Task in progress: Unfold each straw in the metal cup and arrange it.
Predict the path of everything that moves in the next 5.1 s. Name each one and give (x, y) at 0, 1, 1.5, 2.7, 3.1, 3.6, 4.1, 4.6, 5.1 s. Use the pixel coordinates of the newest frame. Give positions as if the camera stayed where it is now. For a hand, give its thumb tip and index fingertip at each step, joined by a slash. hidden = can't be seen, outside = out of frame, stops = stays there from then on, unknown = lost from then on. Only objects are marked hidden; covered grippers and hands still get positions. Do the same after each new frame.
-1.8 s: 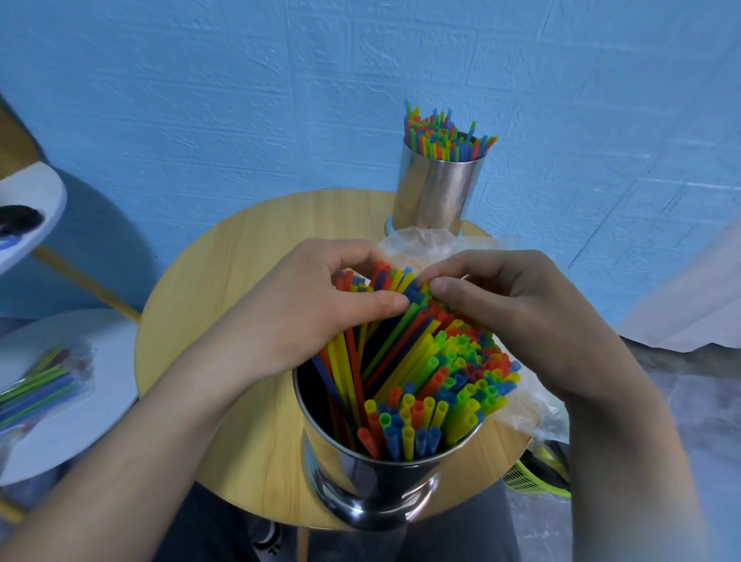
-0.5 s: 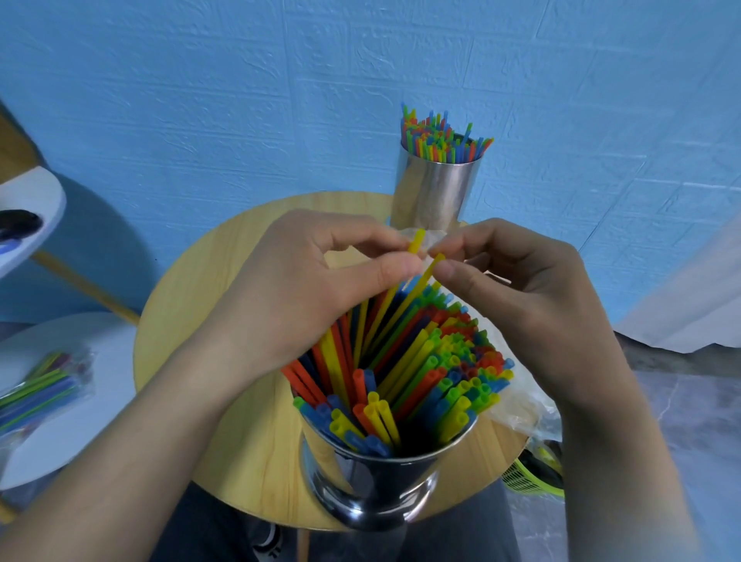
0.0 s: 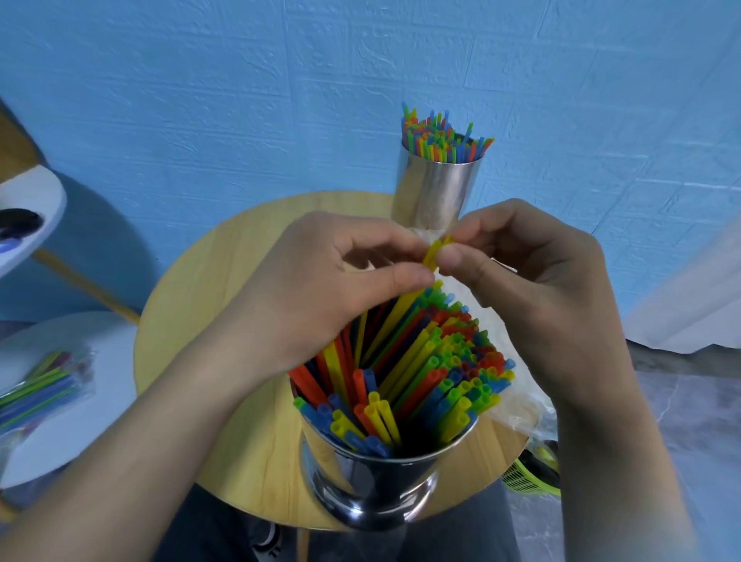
pair of yellow straws: (404, 301) (543, 236) (444, 280) hidden hidden hidden hidden hidden hidden
blue straw: hidden hidden hidden hidden hidden hidden (373, 254) (426, 221) (507, 248)
left hand: (438, 279)/(446, 262) (403, 300)/(401, 260) (392, 309)/(396, 287) (398, 301)/(394, 291) (410, 300)/(402, 296) (415, 305)/(407, 299) (394, 217)/(398, 214) (320, 184)/(320, 189) (398, 301)/(406, 283)
right hand: (441, 257)/(447, 250) (605, 183)/(557, 223) (445, 254)/(455, 237) (426, 284)/(411, 291) (425, 293)/(413, 291) (423, 282)/(417, 283) (432, 258)/(430, 253) (467, 244)/(456, 221) (545, 200)/(511, 241)

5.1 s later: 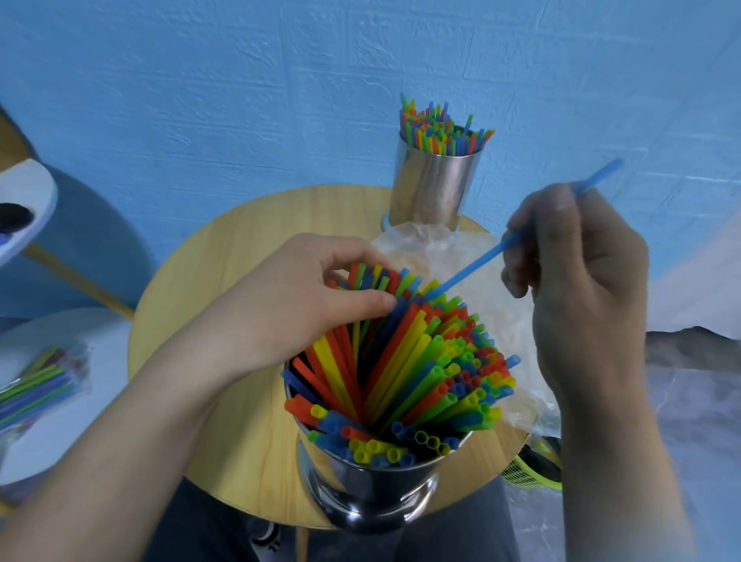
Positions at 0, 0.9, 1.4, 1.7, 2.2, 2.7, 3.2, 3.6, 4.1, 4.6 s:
red straw: hidden (367, 256) (426, 215) (537, 226) (428, 263) hidden hidden hidden hidden hidden
blue straw: hidden hidden hidden hidden hidden hidden hidden (377, 273) (322, 202) (506, 194)
left hand: (397, 297)/(405, 280) (376, 200)/(390, 189) (313, 170)/(311, 173) (402, 305)/(410, 269) (368, 295)/(373, 268) (402, 283)/(408, 296) (403, 280)/(402, 284) (405, 239)/(414, 240) (294, 128)/(295, 119) (361, 222)/(354, 216)
right hand: (549, 193)/(513, 236) (428, 276)/(424, 274) (464, 239)/(462, 221) (600, 178)/(551, 214) (426, 247)/(440, 229) (410, 284)/(404, 286) (412, 276)/(406, 279) (420, 258)/(399, 260) (417, 267)/(403, 256) (532, 181)/(504, 189)

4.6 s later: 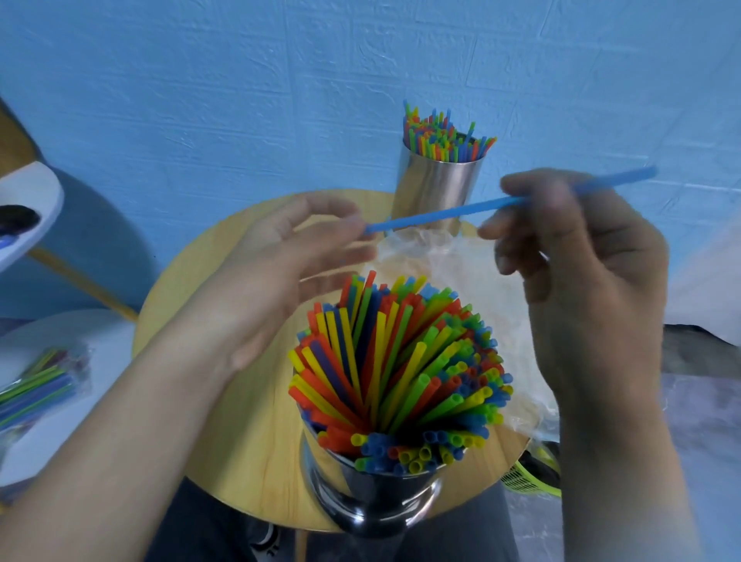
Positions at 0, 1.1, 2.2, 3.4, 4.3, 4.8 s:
blue straw: (509, 202) (437, 260) hidden hidden hidden hidden
green straw: hidden hidden hidden (441, 204) (429, 278) hidden
footed metal cup of straws: (377, 440) (384, 420) stops
left hand: (366, 228)/(359, 222) (382, 314)/(394, 278) (426, 280)/(411, 278) (330, 187)/(330, 197) (397, 269)/(402, 256) (396, 226)/(404, 217)
right hand: (535, 189)/(507, 197) (438, 249)/(454, 215) (413, 275)/(415, 275) (476, 216)/(476, 207) (446, 236)/(450, 224) (428, 262)/(419, 268)

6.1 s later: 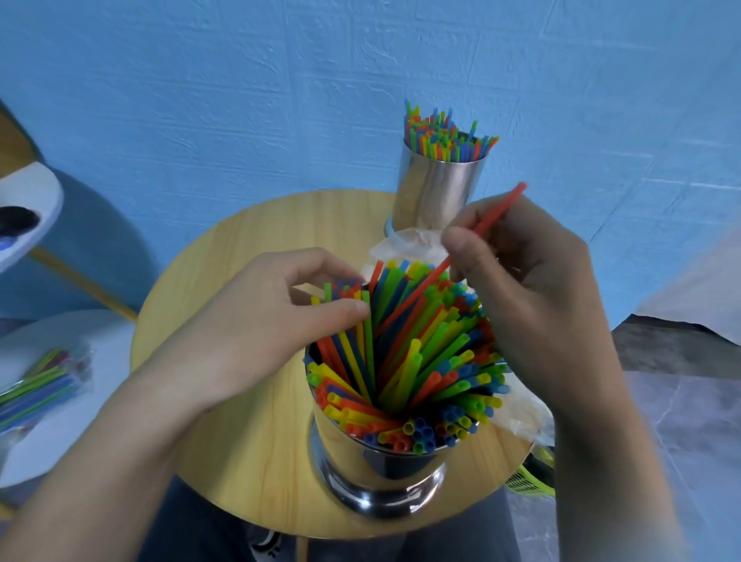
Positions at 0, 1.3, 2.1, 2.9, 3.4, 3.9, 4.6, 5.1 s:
yellow and blue straw pair: hidden hidden (388, 329) (365, 267) (355, 216) (376, 258) (407, 324) hidden
left hand: (370, 299)/(374, 282) (399, 301)/(403, 289) (401, 271)/(402, 264) (373, 176)/(360, 162) (242, 122)/(229, 119) (386, 275)/(381, 253) (395, 306)/(384, 271) (381, 279)/(386, 247)
right hand: (448, 232)/(449, 246) (424, 273)/(418, 278) (417, 278)/(411, 279) (412, 286)/(402, 281) (405, 309)/(402, 236) unknown

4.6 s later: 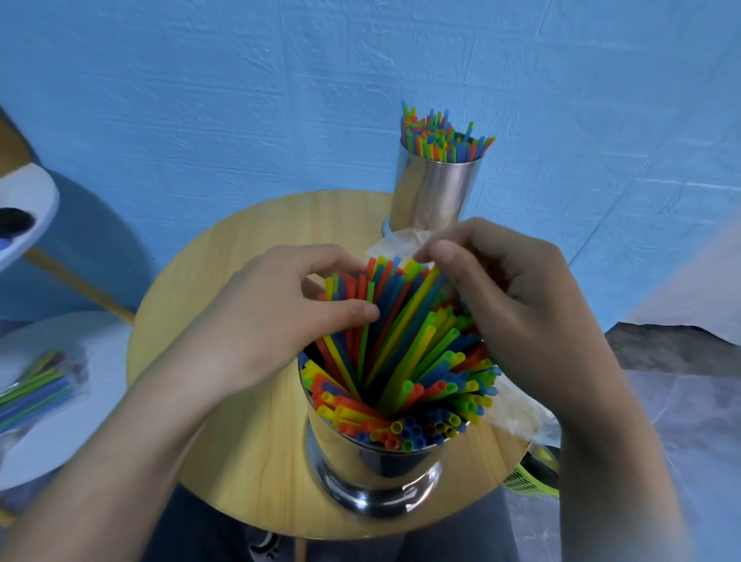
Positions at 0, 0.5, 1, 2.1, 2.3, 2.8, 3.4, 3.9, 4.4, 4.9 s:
red straw: hidden (357, 304) (325, 220) (432, 283) (408, 334) hidden hidden hidden hidden hidden
green and yellow straw pair: hidden hidden hidden hidden hidden hidden hidden hidden (385, 317) (384, 260)
left hand: (392, 307)/(380, 271) (377, 279)/(382, 248) (267, 129)/(265, 120) (382, 306)/(379, 277) (407, 292)/(395, 269) (395, 295)/(395, 293) (403, 302)/(403, 294) (399, 306)/(404, 300) (426, 282)/(416, 268) (423, 205)/(410, 185)
right hand: (434, 245)/(420, 269) (419, 268)/(433, 281) (411, 282)/(418, 267) (417, 266)/(438, 227) (424, 251)/(411, 277) (418, 284)/(409, 274) (416, 291)/(412, 288) (414, 292)/(416, 299) (421, 266)/(420, 268) (428, 267)/(415, 265)

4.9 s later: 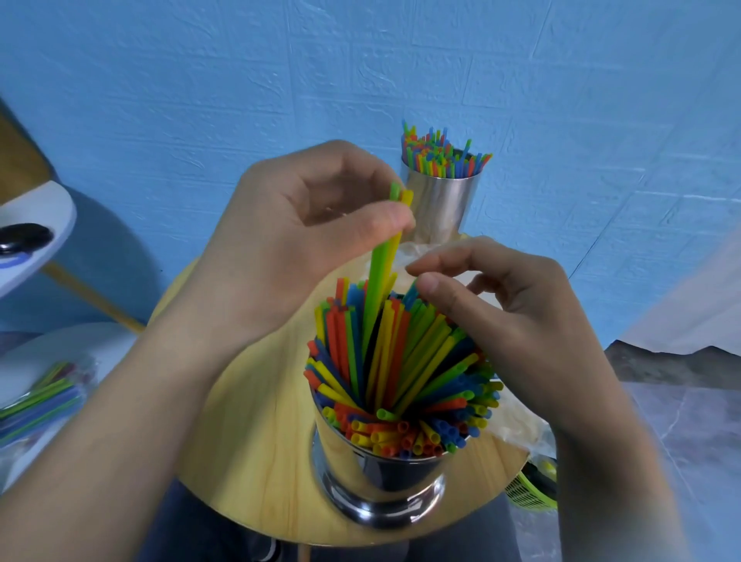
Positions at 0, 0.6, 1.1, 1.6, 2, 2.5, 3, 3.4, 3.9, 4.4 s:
green and yellow straw pair: (381, 272) (367, 241) (334, 212) (482, 224) (445, 259) (403, 299) hidden hidden hidden hidden
left hand: (416, 222)/(404, 203) (363, 174)/(369, 155) (262, 126)/(265, 118) (338, 228)/(334, 224) (416, 314)/(412, 282) (402, 327)/(382, 299) (381, 309)/(388, 284) (389, 323)/(391, 314) (415, 332)/(410, 312) (418, 320)/(409, 308)
right hand: (423, 278)/(411, 276) (412, 290)/(396, 269) (426, 276)/(409, 257) (529, 209)/(498, 217) unknown

